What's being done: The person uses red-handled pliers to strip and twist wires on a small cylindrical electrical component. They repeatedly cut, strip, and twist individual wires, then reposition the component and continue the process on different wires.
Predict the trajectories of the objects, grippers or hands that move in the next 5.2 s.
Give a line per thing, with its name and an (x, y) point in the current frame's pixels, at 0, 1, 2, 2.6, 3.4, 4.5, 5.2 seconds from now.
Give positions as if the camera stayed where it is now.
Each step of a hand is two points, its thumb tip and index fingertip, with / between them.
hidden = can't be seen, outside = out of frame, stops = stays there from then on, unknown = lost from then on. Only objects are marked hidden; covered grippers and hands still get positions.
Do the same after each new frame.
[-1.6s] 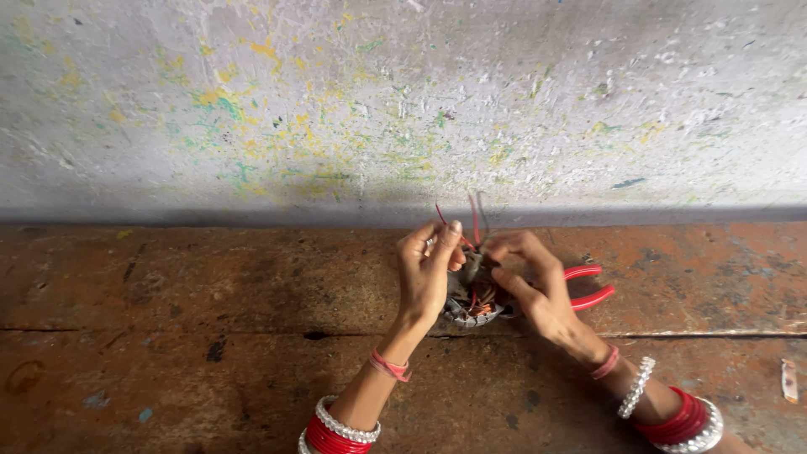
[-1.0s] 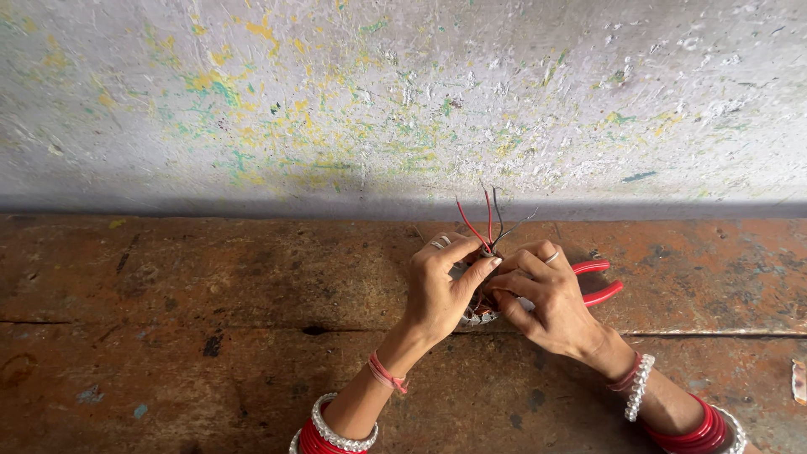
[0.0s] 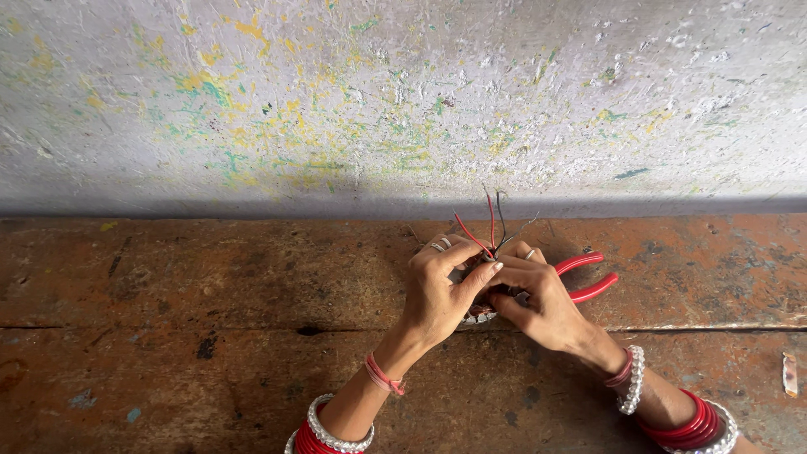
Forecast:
loose red wire: (473, 237) (462, 231) (470, 242) (459, 241) (441, 240) (465, 238) (432, 245)
left hand: (494, 264)/(489, 248) (488, 256)/(481, 245) (499, 263)/(490, 252) (482, 252)/(477, 240) (451, 241)/(451, 248) (482, 262)/(477, 252) (459, 248)/(469, 256)
right hand: (498, 304)/(482, 289) (484, 287)/(491, 274) (487, 287)/(489, 270) (492, 280)/(493, 265) (484, 282)/(482, 268) (469, 291)/(473, 264) (464, 290)/(469, 268)

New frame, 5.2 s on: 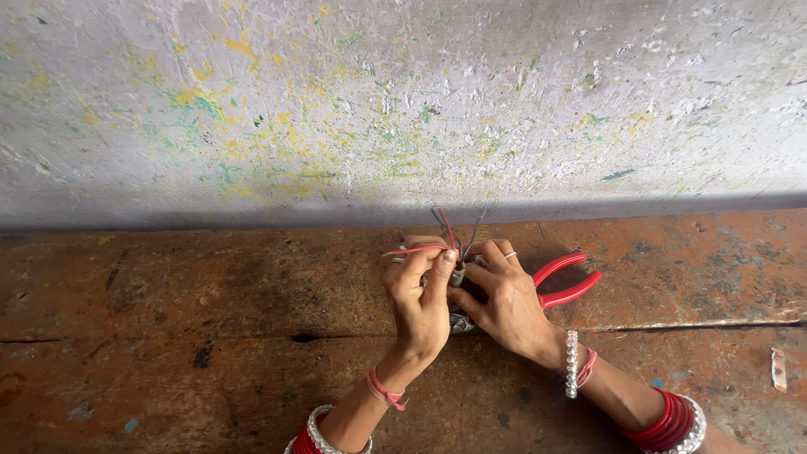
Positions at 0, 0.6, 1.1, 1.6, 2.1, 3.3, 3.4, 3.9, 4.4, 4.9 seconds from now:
loose red wire: (420, 250) (361, 219) (376, 241) (374, 262) (370, 295) stops
left hand: (447, 252)/(457, 260) (351, 214)/(366, 214) (380, 256)/(366, 268) (457, 248)/(451, 247) (467, 250)/(466, 244) (488, 266)/(480, 251) (488, 266)/(478, 252) (487, 266)/(476, 246) (487, 268)/(476, 253) (486, 268)/(475, 258)
right hand: (455, 294)/(460, 272) (455, 290)/(463, 275) (468, 292)/(471, 267) (496, 266)/(488, 253) (485, 293)/(478, 272) (488, 295)/(489, 268) (489, 295)/(490, 271) (489, 296)/(487, 275) (489, 293)/(486, 279) (491, 292)/(493, 286)

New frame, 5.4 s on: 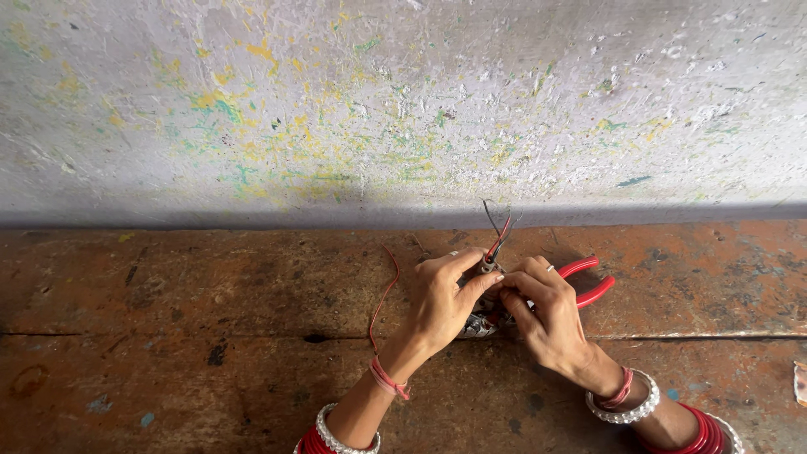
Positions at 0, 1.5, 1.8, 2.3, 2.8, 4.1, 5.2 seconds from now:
round motor stator with shaft and wires: (480, 300) (479, 278) (475, 282) (478, 280) (477, 282) (474, 288) (474, 288)
left hand: (498, 274)/(491, 260) (492, 268)/(489, 252) (489, 269)/(483, 248) (490, 266)/(487, 245) (486, 266)/(483, 243) (485, 256)/(485, 251) (489, 257)/(481, 255)
right hand: (510, 295)/(503, 283) (499, 311)/(486, 304) (498, 296)/(496, 277) (497, 287)/(498, 275) (495, 298)/(483, 287) (487, 300)/(482, 285) (492, 296)/(488, 282)

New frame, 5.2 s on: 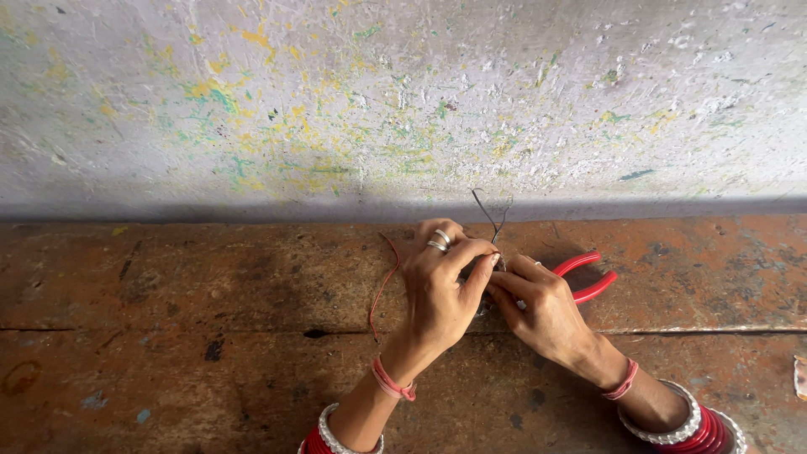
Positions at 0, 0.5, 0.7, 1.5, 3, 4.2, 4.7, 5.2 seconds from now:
round motor stator with shaft and wires: (478, 284) (480, 282) (480, 285) (482, 280) (484, 274) stops
left hand: (494, 253)/(486, 251) (491, 258)/(493, 233) (492, 263)/(496, 235) (493, 267)/(492, 241) (486, 263)/(491, 235) (499, 310)/(486, 249) stops
right hand: (495, 291)/(491, 278) (504, 288)/(495, 269) (507, 278)/(499, 265) (498, 274)/(502, 262) (497, 280)/(495, 263) (517, 287)/(494, 263) (515, 277)/(497, 256) (521, 280)/(506, 265)

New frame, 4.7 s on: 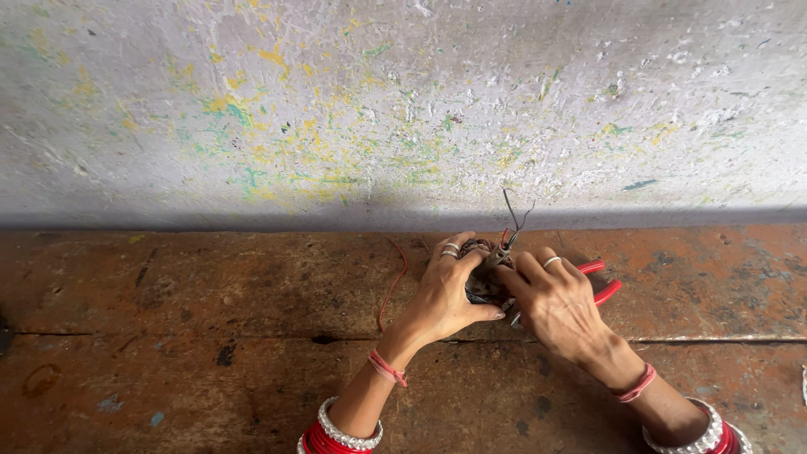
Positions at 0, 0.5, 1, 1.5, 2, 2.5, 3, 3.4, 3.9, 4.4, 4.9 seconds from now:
right hand: (517, 284)/(500, 263) (523, 287)/(509, 272) (517, 285)/(509, 268) (510, 296)/(513, 276) (522, 283)/(510, 273) (519, 297)/(508, 273) (530, 289)/(520, 271) (522, 280)/(520, 272) (506, 290)/(503, 280) (507, 289)/(504, 281) (523, 297)/(523, 282)

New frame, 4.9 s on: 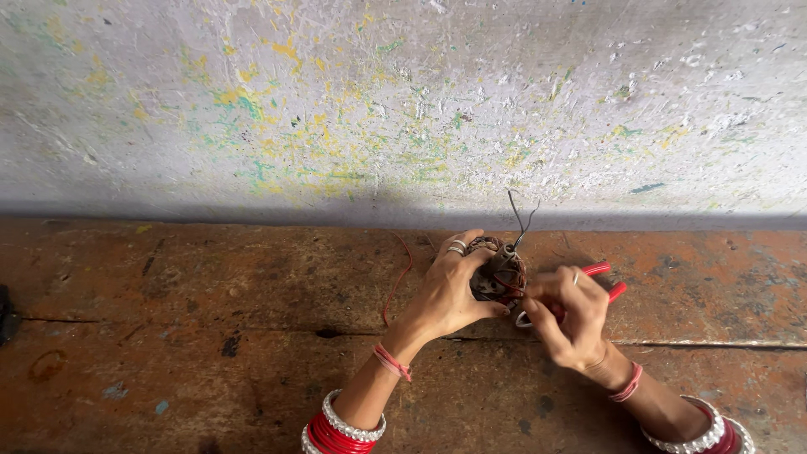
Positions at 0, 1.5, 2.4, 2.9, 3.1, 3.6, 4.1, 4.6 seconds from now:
left hand: (502, 315)/(496, 261) (503, 316)/(492, 260) (506, 259)/(508, 241) (494, 240)/(494, 238) (499, 245)/(496, 242) (515, 245)/(509, 228) (504, 261)/(505, 244) (504, 261)/(508, 246)
right hand: (527, 297)/(527, 282) (577, 248)/(583, 261) (505, 290)/(506, 267) (506, 291)/(501, 269) (507, 287)/(505, 271) (506, 282)/(510, 263) (507, 280)/(504, 264) (508, 292)/(503, 283)

